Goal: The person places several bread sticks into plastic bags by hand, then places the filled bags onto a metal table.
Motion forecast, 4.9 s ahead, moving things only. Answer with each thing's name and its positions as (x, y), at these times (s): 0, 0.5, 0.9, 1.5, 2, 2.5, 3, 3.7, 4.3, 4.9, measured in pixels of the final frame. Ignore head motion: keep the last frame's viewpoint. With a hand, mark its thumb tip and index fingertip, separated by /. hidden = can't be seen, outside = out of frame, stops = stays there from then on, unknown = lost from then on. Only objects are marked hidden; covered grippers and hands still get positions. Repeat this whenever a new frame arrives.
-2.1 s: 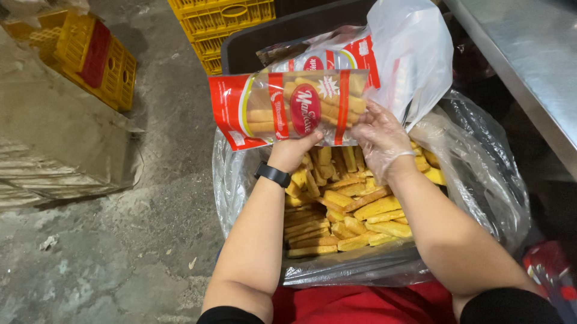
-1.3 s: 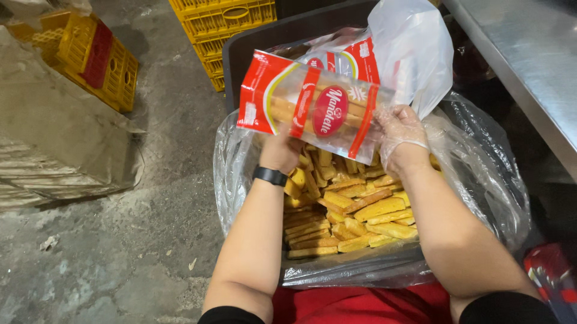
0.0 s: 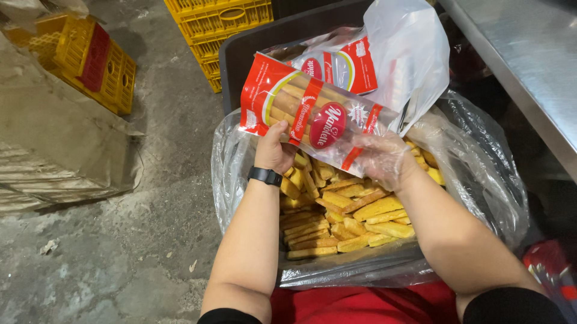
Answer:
red and clear plastic bag filled with bread sticks: (314, 115) (310, 117) (317, 119) (329, 138) (324, 170) (319, 160) (313, 158) (318, 165) (322, 173) (325, 176)
left hand: (283, 122)/(288, 114) (291, 126)/(284, 108) (301, 128)/(300, 116) (325, 133)/(308, 117) (319, 144)/(314, 140) (306, 130)/(301, 130) (301, 126)/(297, 124) (309, 132)/(303, 134) (325, 142)/(318, 142) (331, 147)/(320, 144)
right hand: (359, 142)/(349, 112) (355, 153)/(344, 122) (351, 152)/(339, 121) (363, 138)/(355, 137) (350, 144)/(346, 118) (355, 144)/(369, 90) (347, 158)/(349, 157) (348, 160)/(347, 154) (348, 161)/(353, 154) (344, 165)/(347, 158)

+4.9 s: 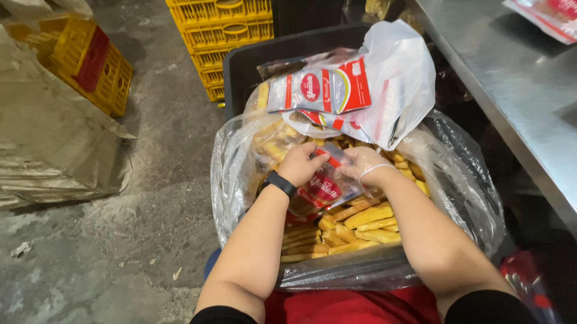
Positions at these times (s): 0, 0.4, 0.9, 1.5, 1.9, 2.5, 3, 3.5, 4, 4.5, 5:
red and clear plastic bag filled with bread sticks: (320, 184) (320, 186) (321, 188) (322, 189) (322, 191) (322, 191) (311, 182) (303, 174) (307, 179) outside outside
left hand: (328, 156)/(316, 153) (328, 158)/(319, 157) (330, 162)/(324, 158) (332, 159)/(326, 160) (334, 159)/(328, 162) (332, 158)/(321, 163) (310, 142)/(306, 147) (292, 131)/(288, 137) (297, 133)/(296, 143) (293, 134)/(293, 137) (315, 162)/(309, 156)
right hand: (338, 175)/(341, 168) (339, 174)/(340, 167) (335, 171)/(339, 166) (337, 171)/(339, 168) (333, 170)/(335, 165) (333, 168)/(333, 165) (333, 168)/(334, 162) (333, 165)/(336, 167) (328, 178)/(325, 174) outside (368, 115)/(361, 115)

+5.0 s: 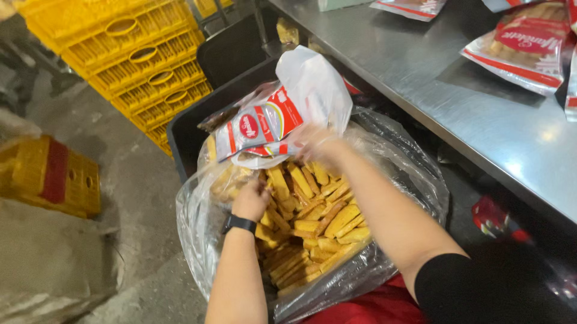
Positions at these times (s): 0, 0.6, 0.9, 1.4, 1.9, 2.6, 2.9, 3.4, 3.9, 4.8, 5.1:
empty red and clear plastic bag: (258, 124) (258, 124) (258, 124) (258, 124) (271, 141) (285, 138) (286, 134) (279, 153) (288, 157) (283, 153) (275, 157)
left hand: (269, 188)/(263, 185) (270, 193)/(265, 182) (263, 182)/(248, 157) (237, 164)/(226, 152) (262, 180)/(262, 177) (270, 184)/(263, 174) (270, 180)/(273, 176) (276, 178)/(274, 176) (292, 187)/(290, 180) (282, 176)/(286, 174) (281, 175)/(285, 177)
right hand: (293, 133)/(289, 135) (296, 205)/(291, 190) (299, 207)/(296, 194) (303, 196)/(302, 191) (283, 190)/(282, 162) (300, 148)/(303, 151) (300, 147)/(294, 153) (289, 198)/(278, 166) (282, 181)/(291, 179) (282, 179)/(274, 166) (284, 182)/(276, 173)

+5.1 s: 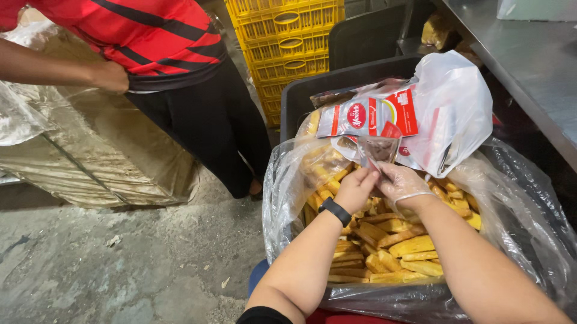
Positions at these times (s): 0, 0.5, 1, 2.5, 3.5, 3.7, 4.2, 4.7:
empty red and clear plastic bag: (375, 155) (369, 155) (376, 157) (360, 158) (387, 149) (370, 147) (338, 144) (351, 160)
left hand: (375, 174)/(377, 178) (378, 183)/(377, 183) (381, 190)/(380, 189) (375, 186)/(379, 182) (390, 203)/(384, 205) (385, 197)/(384, 198) (362, 175)/(359, 177) (385, 198)/(380, 194)
right hand: (377, 183)/(371, 170) (380, 180)/(375, 168) (383, 185)/(385, 184) (382, 180)/(382, 179) (397, 178)/(403, 176) (399, 166)/(404, 170) (355, 195)/(355, 174) (370, 189)/(362, 164)

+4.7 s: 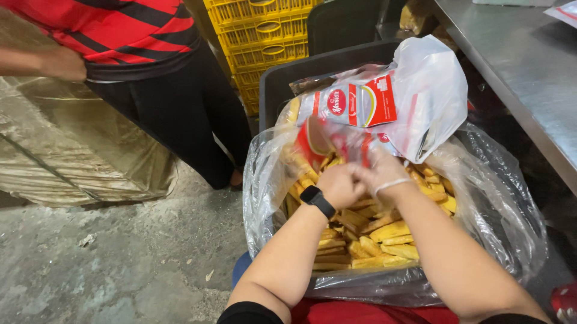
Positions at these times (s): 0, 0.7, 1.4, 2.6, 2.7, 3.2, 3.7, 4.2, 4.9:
empty red and clear plastic bag: (334, 146) (359, 141) (362, 145) (354, 145) (355, 144) (356, 146) (357, 147) (360, 151) (360, 145)
left hand: (368, 183)/(363, 179) (317, 146)/(311, 142) (320, 149)/(314, 150) (306, 141)/(303, 142) (304, 141)/(303, 141) (300, 138)/(301, 142) (300, 141)/(300, 143) (302, 140)/(304, 145) (299, 136)/(303, 133)
right hand: (353, 174)/(345, 150) (403, 132)/(405, 129) (416, 128)/(413, 130) (396, 142)/(388, 133) (397, 140)/(388, 129) (404, 135)/(391, 133) (400, 141)/(396, 137) (390, 158)/(388, 151) (413, 142)/(404, 154)

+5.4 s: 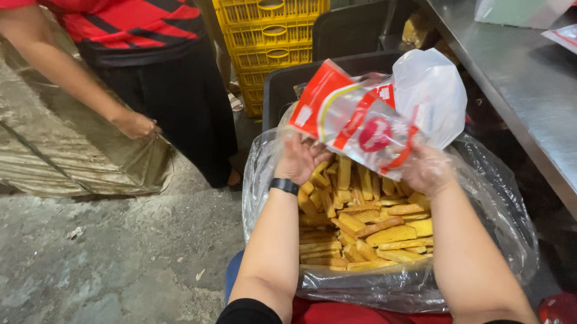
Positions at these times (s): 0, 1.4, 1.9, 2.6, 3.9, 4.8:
empty red and clear plastic bag: (358, 121) (342, 116) (288, 128) (308, 118) (305, 115) (271, 109)
left hand: (289, 133)/(311, 131) (295, 130)/(311, 133) (320, 142)/(316, 136) (334, 149)/(321, 136) (334, 148)/(318, 131) (313, 130)/(301, 126)
right hand: (418, 134)/(401, 136) (402, 132)/(380, 128) (339, 184)/(340, 176) (372, 206)/(381, 168) (379, 212)/(371, 194) (373, 197)/(373, 191)

